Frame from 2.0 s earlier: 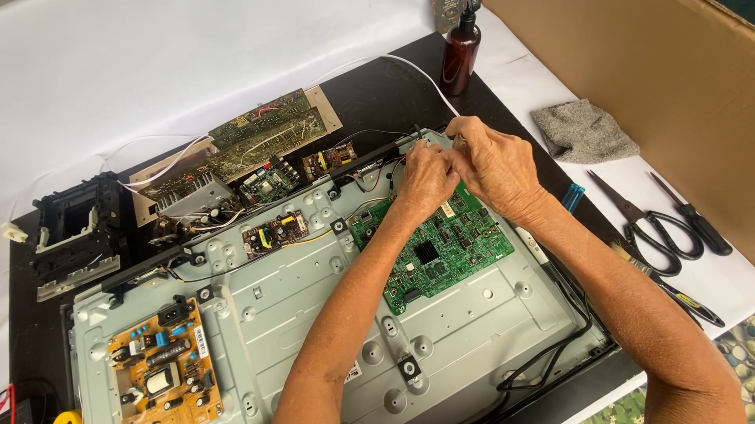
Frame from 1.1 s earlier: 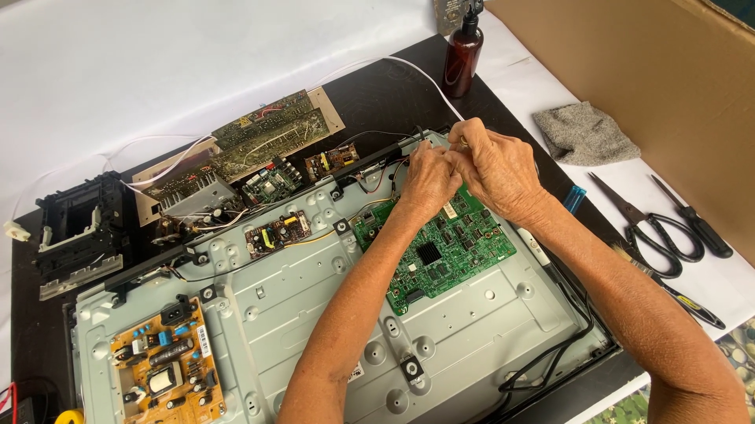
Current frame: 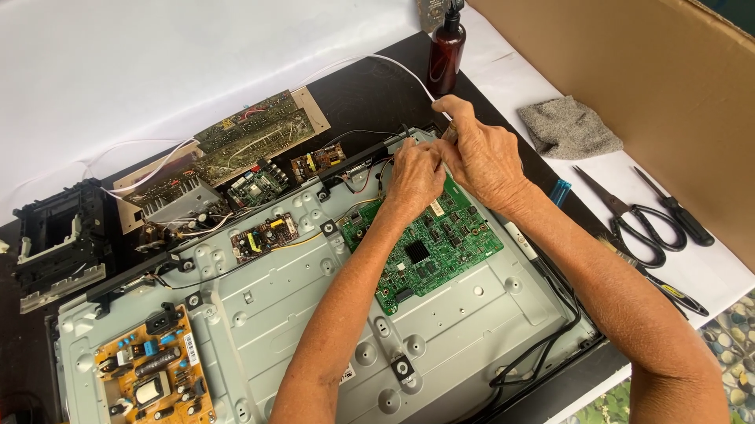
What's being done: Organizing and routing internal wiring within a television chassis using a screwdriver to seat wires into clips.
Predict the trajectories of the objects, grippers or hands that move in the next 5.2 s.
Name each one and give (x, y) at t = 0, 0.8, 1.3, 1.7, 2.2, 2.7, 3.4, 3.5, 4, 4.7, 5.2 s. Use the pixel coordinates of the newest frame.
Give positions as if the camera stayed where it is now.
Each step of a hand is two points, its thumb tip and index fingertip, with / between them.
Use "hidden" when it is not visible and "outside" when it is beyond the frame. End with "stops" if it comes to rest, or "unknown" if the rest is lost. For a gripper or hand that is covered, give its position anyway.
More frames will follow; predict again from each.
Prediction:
right hand: (438, 143)/(438, 112) (440, 139)/(436, 117) (434, 140)/(426, 123) (436, 135)/(430, 114) (427, 134)/(421, 106) (433, 133)/(428, 118) (435, 133)/(432, 116) (433, 131)/(433, 112) (430, 133)/(430, 109) (436, 136)/(445, 116) (441, 140)/(447, 120)

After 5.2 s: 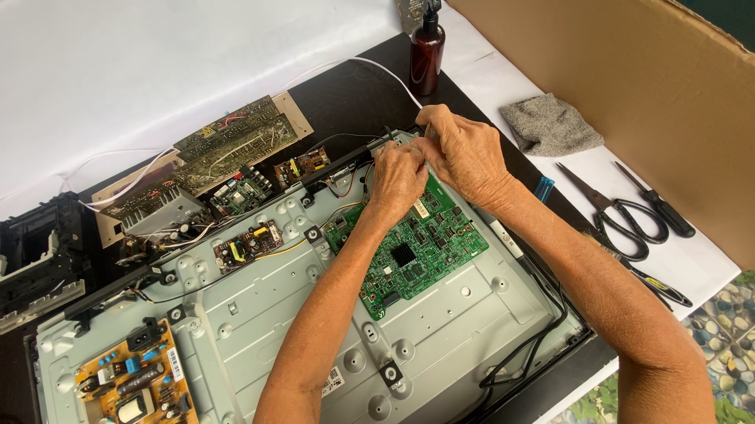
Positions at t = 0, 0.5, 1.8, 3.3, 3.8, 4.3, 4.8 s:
slim clear-handled screwdriver with brass cap: (426, 132) (435, 151) (444, 158) (448, 160) (455, 161) stops
right hand: (420, 142)/(424, 122) (428, 138)/(442, 124) (439, 172)/(430, 172) (439, 169)/(427, 169) (445, 172)/(431, 166) (440, 172)/(430, 164) (441, 164)/(435, 154)

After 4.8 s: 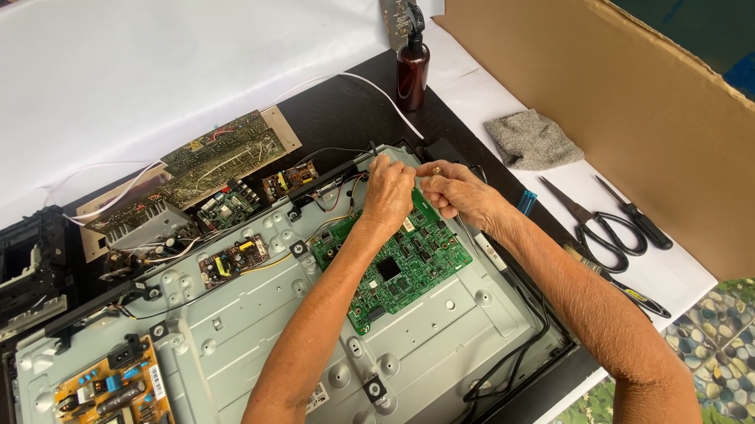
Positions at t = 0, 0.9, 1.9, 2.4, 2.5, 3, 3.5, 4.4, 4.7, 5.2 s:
slim clear-handled screwdriver with brass cap: (438, 173) (454, 160) (429, 165) (447, 170) (445, 165) (420, 174) (398, 206) (411, 165) (401, 166) (403, 162)
left hand: (408, 187)/(408, 183) (407, 183)/(408, 186) (412, 181)/(413, 183) (412, 161)/(416, 162) (409, 151)/(412, 156) (385, 169)/(392, 169) (364, 211)/(371, 204) (296, 419)/(306, 407) outside/(308, 420) outside
right hand: (424, 181)/(419, 170) (446, 119)/(442, 115) (420, 184)/(416, 182) (415, 166)/(413, 156) (412, 162)/(410, 152) (387, 169)/(391, 174) (365, 212)/(370, 214) (409, 190)/(412, 186) (408, 178)/(411, 178) (412, 177)/(411, 183)

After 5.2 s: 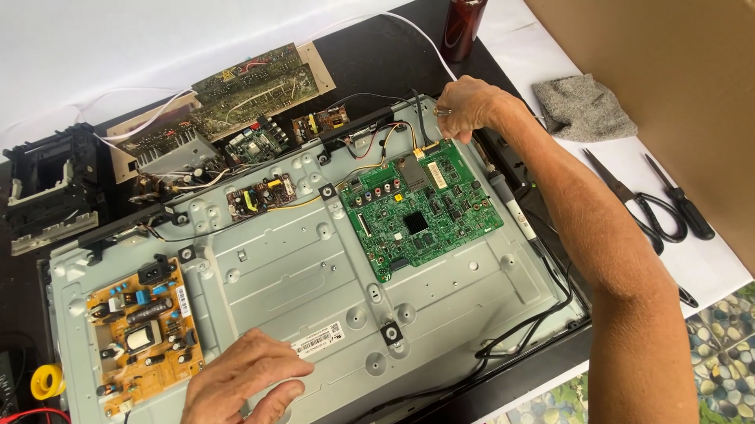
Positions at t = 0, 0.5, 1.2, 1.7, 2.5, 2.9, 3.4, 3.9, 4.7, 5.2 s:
left hand: (301, 376)/(307, 363) (301, 376)/(304, 364) (289, 382)/(301, 373) (285, 386)/(301, 377) (297, 390)/(309, 376) (298, 379)/(306, 369) (339, 349)/(346, 336) (425, 158)/(433, 152) (431, 157)/(434, 150) (432, 156)/(435, 150)
right hand: (451, 130)/(449, 136) (453, 138)/(447, 140) (446, 140)/(449, 134) stops

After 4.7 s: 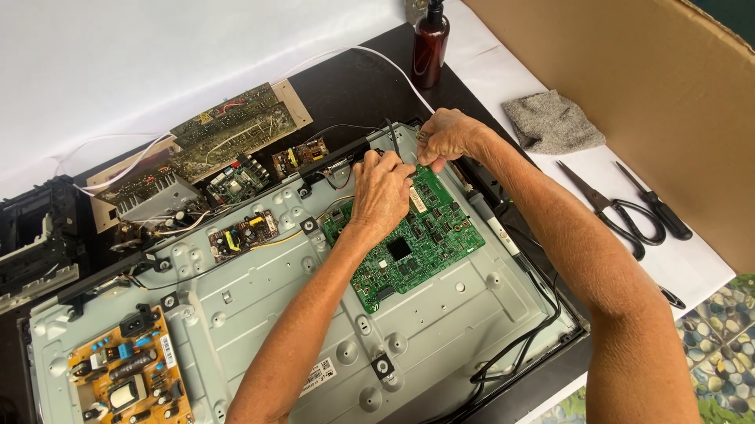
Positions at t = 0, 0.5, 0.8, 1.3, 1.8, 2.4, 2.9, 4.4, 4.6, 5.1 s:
slim clear-handled screwdriver with brass cap: (422, 139) (422, 137) (424, 137) (423, 136) (422, 138) (424, 138) (422, 141) (426, 136) (425, 135) (431, 120)
right hand: (420, 167)/(420, 157) (421, 166)/(421, 156) (419, 170)/(422, 156) (419, 165)/(419, 158) (423, 164)/(422, 160) (422, 163)/(421, 162) (419, 162)/(418, 159) (417, 165)/(422, 151) (416, 163)/(423, 155) (423, 136)/(426, 131)

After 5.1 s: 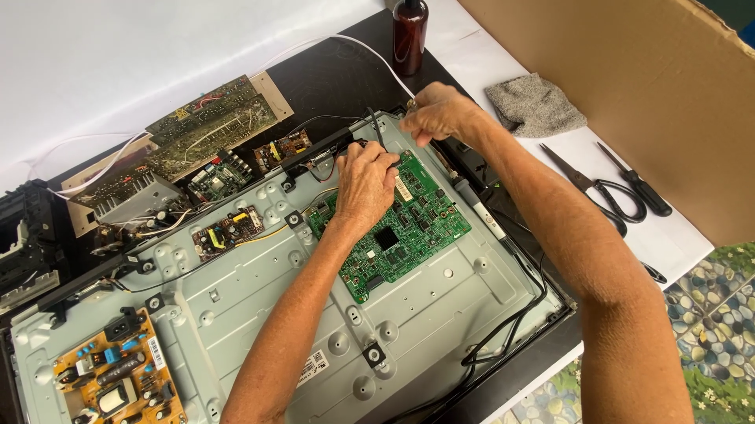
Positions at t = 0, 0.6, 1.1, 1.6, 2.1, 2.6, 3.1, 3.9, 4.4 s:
slim clear-handled screwdriver with brass cap: (413, 107) (447, 112) (438, 130) (434, 129) (432, 128) (415, 131) hidden hidden hidden
left hand: (394, 171)/(396, 163) (406, 164)/(400, 149) (401, 163)/(403, 154) (398, 162)/(403, 154) (406, 159)/(403, 156) (406, 154)/(403, 156) (402, 154)/(400, 160) (400, 146)/(396, 165) (404, 143)/(398, 161)
right hand: (405, 124)/(408, 119) (432, 115)/(431, 113) (418, 134)/(419, 126) (415, 134)/(418, 130) (415, 130)/(419, 121) (408, 114)/(411, 98) (391, 112)/(393, 92) (379, 111)/(375, 100) (377, 108)/(371, 95)

